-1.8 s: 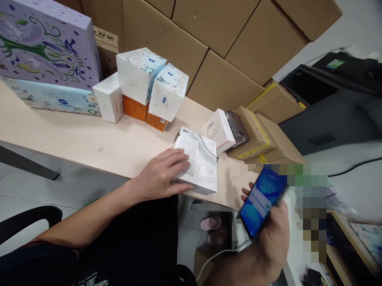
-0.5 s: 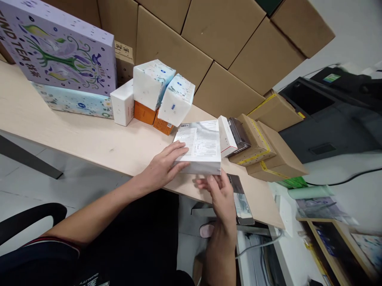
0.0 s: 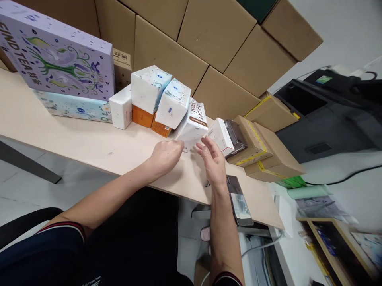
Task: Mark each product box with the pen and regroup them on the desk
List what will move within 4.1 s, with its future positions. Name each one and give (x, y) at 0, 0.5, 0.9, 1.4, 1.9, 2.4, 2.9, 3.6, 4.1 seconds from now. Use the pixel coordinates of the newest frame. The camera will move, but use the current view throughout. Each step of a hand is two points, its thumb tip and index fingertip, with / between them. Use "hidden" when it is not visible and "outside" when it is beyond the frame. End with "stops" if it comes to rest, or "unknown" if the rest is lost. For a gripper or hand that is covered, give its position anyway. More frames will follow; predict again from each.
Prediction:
white power bank box: (221, 136) (219, 139) (235, 155) (187, 160) (194, 154) (189, 158) (187, 153) (186, 160) hidden
left hand: (181, 147)/(177, 149) (180, 157)/(187, 144) (176, 150)/(179, 141) (166, 148)/(164, 136) (167, 155)/(164, 133) (155, 146)/(164, 141) (157, 157)/(156, 138) unknown
right hand: (204, 145)/(205, 138) (221, 148)/(227, 150) (254, 181)/(247, 171) (214, 168)/(214, 162) (215, 174)/(220, 163) (226, 176)/(216, 165) (209, 176)/(216, 165) (219, 177)/(216, 167) (222, 175)/(220, 175)

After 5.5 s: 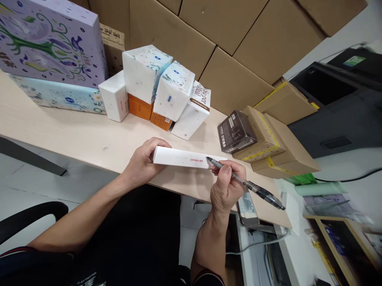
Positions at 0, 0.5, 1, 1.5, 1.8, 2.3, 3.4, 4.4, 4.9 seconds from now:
smartphone: (247, 206) (247, 206) (247, 206) (241, 191) (253, 211) (225, 226) (222, 206) (242, 188) (246, 201)
white power bank box: (188, 158) (190, 156) (190, 154) (191, 154) (190, 154) (184, 154) (183, 154) (204, 135) (210, 113)
black pen: (246, 184) (256, 179) (214, 169) stops
left hand: (170, 159)/(169, 153) (169, 157)/(168, 149) (168, 156)/(167, 147) (168, 157)/(168, 147) (166, 158)/(167, 147) (163, 161)/(166, 149) (169, 159)/(167, 149) (186, 157)/(200, 145) (203, 138)/(215, 123)
right hand: (223, 166)/(219, 164) (244, 170)/(238, 173) (218, 166)/(220, 168) (232, 190)/(246, 185) (249, 202)/(255, 191) (231, 190)/(202, 178) (233, 186)/(206, 168) (233, 186)/(244, 181) (239, 141)/(255, 136)

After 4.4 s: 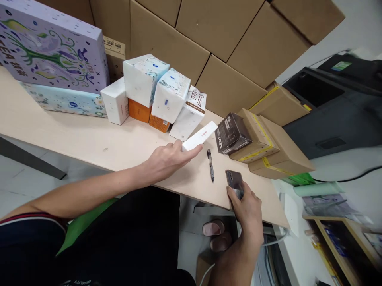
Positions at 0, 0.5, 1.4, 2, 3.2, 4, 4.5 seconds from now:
smartphone: (236, 186) (237, 195) stops
white power bank box: (200, 137) (206, 116) (202, 122) stops
dark brown snack box: (232, 133) (232, 133) (252, 144) (191, 160) (185, 167) (192, 159) (186, 160)
left hand: (183, 158)/(196, 146) (200, 139)/(211, 126) (171, 150)/(175, 145) (165, 150)/(172, 140) (154, 137)/(168, 136) (169, 154)/(175, 144) (167, 149)/(167, 133)
right hand: (230, 186)/(241, 182) (234, 142)/(249, 137) (270, 170)/(288, 157) (204, 179)/(209, 165) (197, 182)/(209, 164) (211, 170)/(205, 167) (218, 164)/(215, 160)

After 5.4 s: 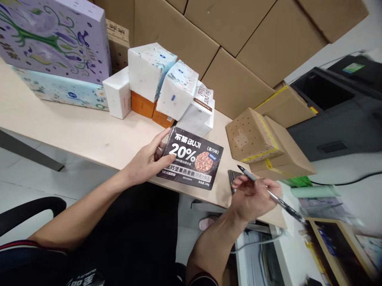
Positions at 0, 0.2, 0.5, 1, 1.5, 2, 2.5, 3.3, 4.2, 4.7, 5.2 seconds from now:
smartphone: (234, 181) (234, 181) (234, 181) (234, 181) (234, 181) (234, 181) (239, 187) (275, 219) (198, 193) (198, 190) (250, 199)
dark brown snack box: (191, 158) (191, 158) (189, 158) (189, 157) (189, 158) (190, 158) (191, 157) (191, 157) (176, 152) (177, 152) (190, 159)
black pen: (272, 195) (240, 188) (229, 180) (226, 178) (246, 187) hidden hidden hidden hidden hidden hidden
right hand: (251, 177)/(257, 180) (222, 166)/(221, 160) (206, 159)/(205, 156) (204, 158)/(202, 154) (232, 162)/(227, 160) (214, 164)/(213, 166) (228, 187)/(246, 185) (272, 223)/(269, 194) (218, 173)/(188, 162) (218, 174)/(186, 162) (265, 197)/(244, 174)

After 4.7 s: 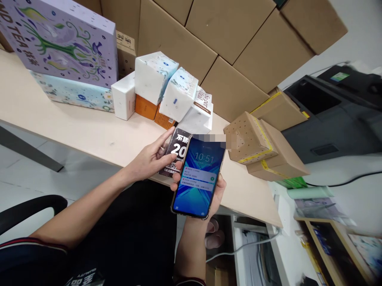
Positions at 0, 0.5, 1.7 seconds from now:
smartphone: (199, 177) (244, 192) hidden
dark brown snack box: (178, 151) (190, 158) (241, 161)
left hand: (176, 154)/(173, 127) (176, 154)/(172, 127) (165, 155)/(170, 128)
right hand: (216, 171)/(187, 159) (259, 192)/(240, 172) (257, 180)/(255, 171)

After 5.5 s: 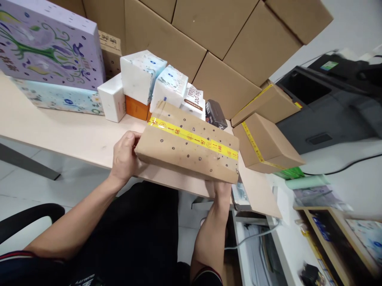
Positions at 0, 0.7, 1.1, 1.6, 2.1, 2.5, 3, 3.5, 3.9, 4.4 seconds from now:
dotted cardboard box with yellow tape: (190, 143) (187, 142) (186, 147) (178, 143) stops
black pen: hidden hidden hidden hidden hidden (241, 154) (267, 155) (248, 145) (248, 145) (269, 159)
right hand: (211, 165)/(213, 165) (218, 162)/(212, 175) (233, 169)/(217, 173) (215, 165)/(214, 166) unknown

